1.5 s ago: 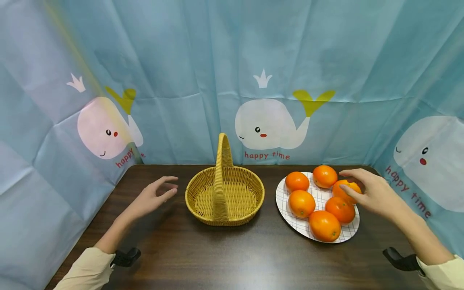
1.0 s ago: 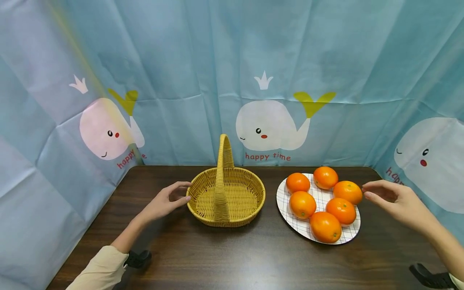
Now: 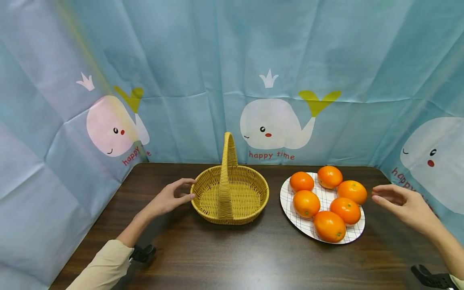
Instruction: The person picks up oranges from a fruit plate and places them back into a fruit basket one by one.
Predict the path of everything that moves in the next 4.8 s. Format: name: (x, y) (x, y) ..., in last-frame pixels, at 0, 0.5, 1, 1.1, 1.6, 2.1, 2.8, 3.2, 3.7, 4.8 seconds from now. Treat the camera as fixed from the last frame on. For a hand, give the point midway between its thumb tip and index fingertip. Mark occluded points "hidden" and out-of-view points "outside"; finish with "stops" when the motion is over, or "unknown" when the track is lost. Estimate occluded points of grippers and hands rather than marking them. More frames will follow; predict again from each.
orange: (352, 193) (352, 193) (352, 192) (352, 192) (358, 191) (367, 185) (349, 176) (329, 174) (306, 178) (263, 182)
right hand: (373, 196) (368, 189) (354, 189) (353, 190) (359, 189) (370, 183) (352, 175) (331, 173) (308, 177) (261, 181)

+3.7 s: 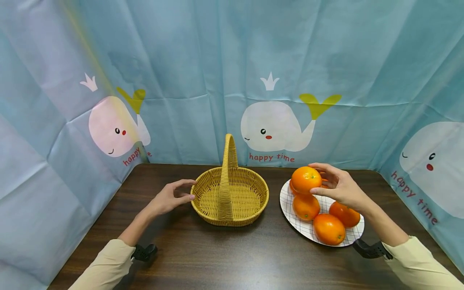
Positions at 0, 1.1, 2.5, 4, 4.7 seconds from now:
orange: (306, 180) (263, 184) (237, 200) stops
right hand: (308, 179) (261, 182) (259, 190) (323, 188) (345, 195)

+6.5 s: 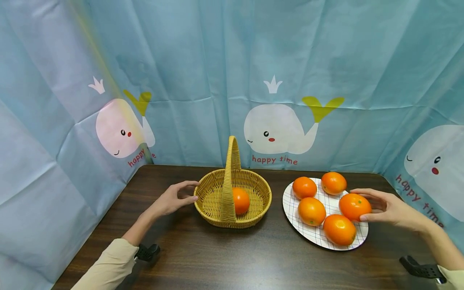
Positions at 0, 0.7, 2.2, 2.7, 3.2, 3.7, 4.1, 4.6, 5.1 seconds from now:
orange: (355, 207) (346, 193) (295, 188) (280, 190) (270, 191) (260, 192) (255, 198) (237, 199) (237, 199)
right hand: (356, 204) (346, 192) (294, 187) (279, 190) (267, 190) (257, 192) (254, 195) (264, 195) (286, 192)

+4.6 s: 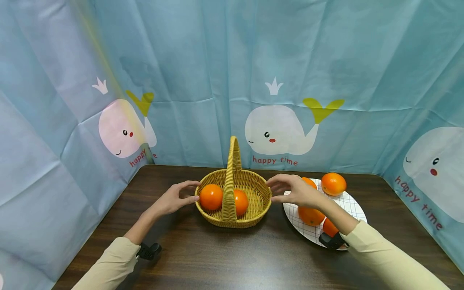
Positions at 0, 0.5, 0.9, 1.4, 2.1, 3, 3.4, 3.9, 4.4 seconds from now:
right hand: (265, 195) (286, 193) (304, 191) (318, 195) (324, 198) (335, 209) (338, 218) (336, 228) (338, 227)

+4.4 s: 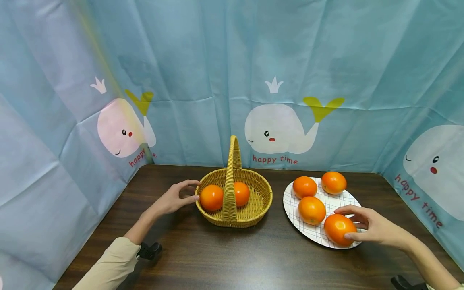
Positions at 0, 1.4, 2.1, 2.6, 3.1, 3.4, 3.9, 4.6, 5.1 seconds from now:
orange: (340, 230) (338, 200) (323, 194) (313, 192) (303, 192) (296, 191) (282, 187) (261, 195) (254, 202)
right hand: (339, 226) (338, 198) (323, 192) (313, 192) (302, 191) (295, 189) (281, 186) (257, 194) (249, 201)

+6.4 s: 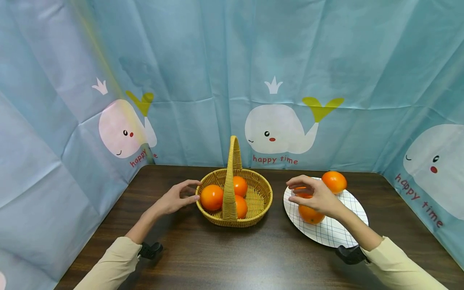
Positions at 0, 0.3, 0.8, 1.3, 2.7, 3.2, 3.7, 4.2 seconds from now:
orange: (312, 211) (312, 211) (312, 211) (312, 211) (314, 200) (307, 195) (295, 189) (278, 185)
right hand: (285, 194) (296, 193) (311, 197) (315, 204) (315, 200) (310, 195) (297, 190) (279, 186)

